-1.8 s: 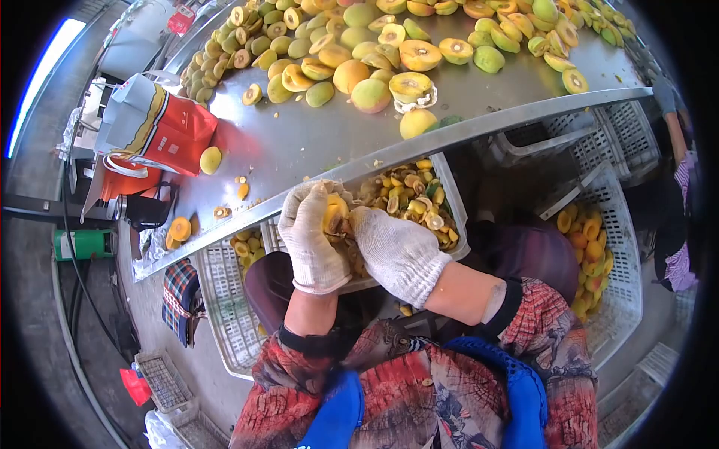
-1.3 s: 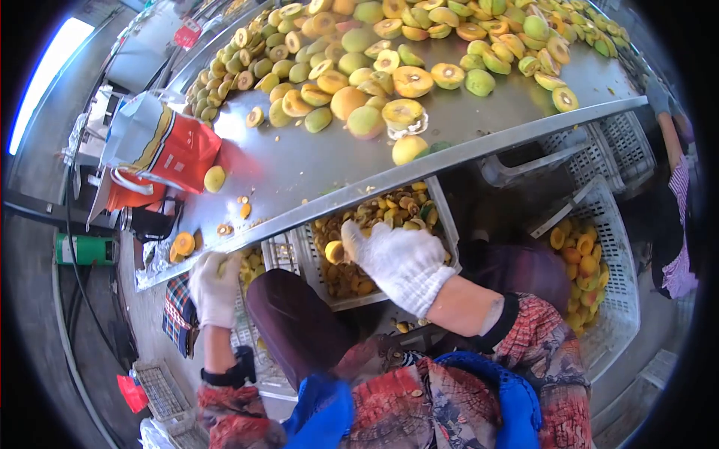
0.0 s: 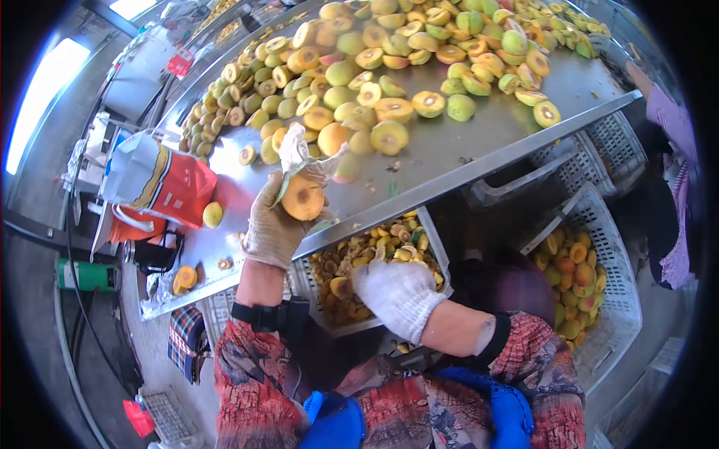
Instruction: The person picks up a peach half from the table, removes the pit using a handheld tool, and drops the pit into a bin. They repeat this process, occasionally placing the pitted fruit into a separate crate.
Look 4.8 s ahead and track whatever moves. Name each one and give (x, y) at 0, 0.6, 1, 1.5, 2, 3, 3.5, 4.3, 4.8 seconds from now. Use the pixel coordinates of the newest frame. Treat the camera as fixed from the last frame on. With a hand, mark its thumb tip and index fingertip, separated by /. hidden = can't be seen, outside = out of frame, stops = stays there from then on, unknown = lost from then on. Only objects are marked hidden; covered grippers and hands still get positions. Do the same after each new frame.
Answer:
metal pitting tool: (352, 285) (349, 289) (348, 287) (345, 293) (313, 292) (329, 285) (332, 293) (330, 302) (334, 297)
orange peach half: (302, 198) (307, 268) (272, 238) (193, 271) (179, 280) (301, 286) (311, 290) (321, 281) (290, 277)
crumpled white scrap: (298, 152) (319, 223) (274, 190) (189, 239) stops
peach pit with yellow flesh: (339, 286) (336, 290) (336, 288) (334, 293) (303, 287) hidden hidden hidden hidden
left hand: (274, 171)/(309, 173) (301, 244)/(304, 230) (251, 209)/(266, 203) (184, 247)/(168, 238) (160, 266)/(178, 261) (270, 262)/(303, 261) (287, 260)/(318, 264) (320, 251)/(339, 275) (261, 240)/(294, 250)
right hand: (374, 287)/(374, 281) (365, 291)/(370, 285) (360, 289)/(372, 285) (358, 293)/(364, 289) (320, 302)/(324, 289) (342, 308)/(336, 287) (343, 313)/(339, 292) (328, 332)/(327, 328) (345, 300)/(350, 293)

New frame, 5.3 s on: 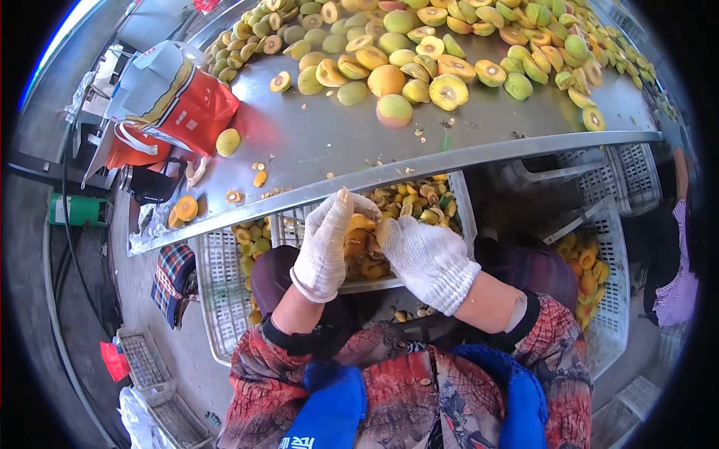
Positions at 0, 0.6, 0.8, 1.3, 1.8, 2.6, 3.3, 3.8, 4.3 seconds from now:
metal pitting tool: (373, 242) (377, 240) (378, 239) (381, 237) (385, 246) (412, 193) (413, 179) (402, 200) (386, 223)
green and pink peach half: (393, 110) (393, 110) (393, 110) (393, 110) (400, 116) (421, 126) (389, 164) (383, 190) (378, 211)
left hand: (338, 192)/(372, 212) (357, 196)/(371, 220) (332, 193)/(356, 221) (238, 219)/(229, 205) (421, 109)/(399, 93) (426, 126)/(414, 107) (358, 111)/(404, 125) (360, 148)/(392, 151) (371, 177)/(385, 180)
right hand: (393, 250)/(393, 236) (400, 240)/(400, 233) (409, 235)/(410, 227) (407, 241)/(408, 233) (410, 255)/(409, 243) (409, 213)/(413, 195) (407, 212)/(415, 180) (399, 236)/(397, 196) (387, 254)/(391, 222)

